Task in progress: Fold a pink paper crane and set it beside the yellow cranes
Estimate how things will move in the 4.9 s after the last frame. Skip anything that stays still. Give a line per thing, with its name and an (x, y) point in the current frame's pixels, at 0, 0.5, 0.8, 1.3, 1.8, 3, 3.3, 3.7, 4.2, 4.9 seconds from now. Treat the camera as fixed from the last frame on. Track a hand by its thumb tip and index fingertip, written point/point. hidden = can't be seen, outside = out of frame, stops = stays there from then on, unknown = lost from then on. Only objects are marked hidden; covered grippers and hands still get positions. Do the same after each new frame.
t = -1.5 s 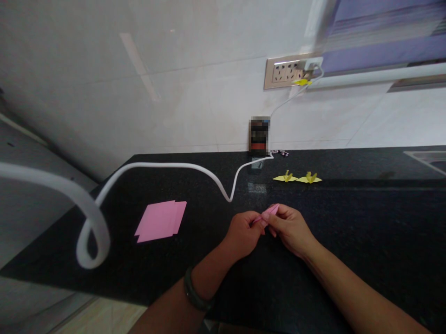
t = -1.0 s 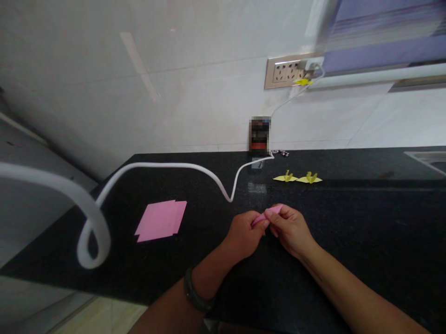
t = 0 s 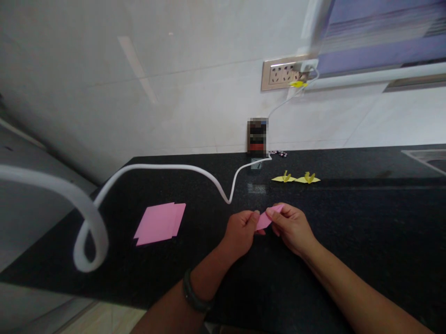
pink origami paper crane: (266, 218) (271, 229) (262, 215) (261, 216) (263, 217) (261, 221) (259, 220) (259, 223) (259, 223) (254, 215)
left hand: (260, 215)/(264, 227) (269, 225)/(269, 232) (260, 216)/(261, 223) (258, 215)/(260, 215) (260, 221)/(263, 212) (260, 215)/(259, 209) (258, 214)/(255, 205) (259, 214)/(261, 217) (254, 207)/(258, 213) (252, 206)/(257, 216)
right hand: (269, 212)/(268, 215) (268, 213)/(267, 222) (266, 214)/(265, 222) (268, 215)/(265, 211) (270, 219)/(264, 210) (265, 212)/(268, 223) (264, 212)/(265, 220) (261, 218)/(265, 225) (260, 222)/(264, 232) (270, 213)/(264, 207)

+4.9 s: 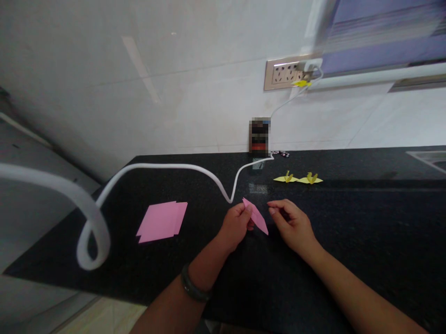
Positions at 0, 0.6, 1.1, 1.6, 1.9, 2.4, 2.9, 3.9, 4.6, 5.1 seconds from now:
pink origami paper crane: (256, 215) (260, 225) (257, 218) (260, 217) (260, 215) (259, 214) (260, 214) (257, 210) (260, 211) (264, 209)
left hand: (254, 206)/(258, 217) (257, 211)/(259, 225) (260, 214)/(259, 228) (259, 213)/(259, 230) (265, 219)/(266, 226) (260, 214)/(262, 226) (261, 216)/(264, 225) (256, 208)/(260, 220) (257, 209)/(262, 221) (264, 218)/(262, 214)
right hand: (272, 213)/(266, 207) (266, 227)/(255, 221) (262, 225)/(259, 231) (263, 220)/(265, 224) (264, 219)/(265, 222) (265, 216)/(264, 215) (265, 215)/(264, 220) (268, 213)/(264, 219) (264, 216)/(265, 216) (269, 215)/(267, 217)

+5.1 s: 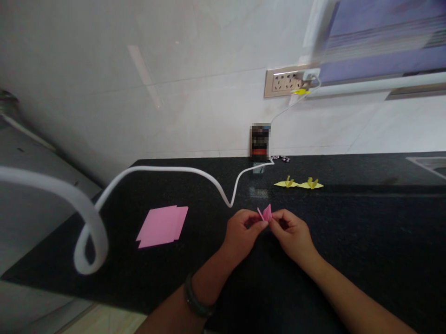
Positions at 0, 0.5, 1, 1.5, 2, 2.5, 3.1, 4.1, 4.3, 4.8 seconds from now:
pink origami paper crane: (266, 214) (266, 221) (266, 223) (266, 223) (264, 215) (262, 218) (265, 223) stops
left hand: (265, 223)/(263, 220) (260, 225)/(268, 224) (256, 224)/(267, 223) (258, 224)/(266, 225) (264, 224)/(259, 214) (261, 217)/(267, 221) (263, 218)/(267, 228) stops

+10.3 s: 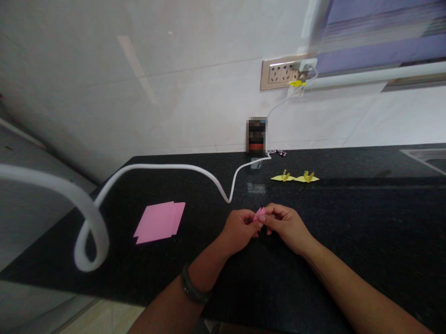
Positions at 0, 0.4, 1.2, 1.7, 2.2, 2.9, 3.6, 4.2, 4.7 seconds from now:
left hand: (264, 222)/(262, 227) (266, 223)/(262, 231) (264, 217)/(262, 225) (262, 217)/(260, 211) (261, 216)/(256, 212) (263, 221)/(262, 217) (260, 215)/(256, 208) (263, 217)/(263, 213) (260, 215)/(260, 218)

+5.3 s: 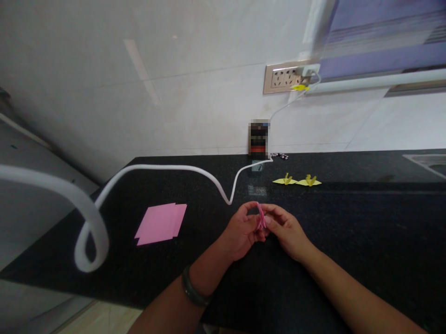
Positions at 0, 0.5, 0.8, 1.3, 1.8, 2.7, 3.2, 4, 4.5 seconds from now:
left hand: (262, 217)/(261, 206) (264, 219)/(264, 214) (263, 220)/(265, 214) (263, 220)/(262, 216) (263, 220)/(260, 211) (266, 223)/(261, 217) (261, 216)/(262, 215) (262, 219)/(263, 219) (261, 218)/(262, 222)
right hand: (265, 219)/(260, 209) (264, 218)/(265, 219) (266, 216)/(269, 214) (266, 217)/(266, 216) (267, 218)/(266, 218) (271, 223)/(270, 225) (271, 217)/(264, 214) (265, 219)/(263, 223) (263, 222)/(263, 228)

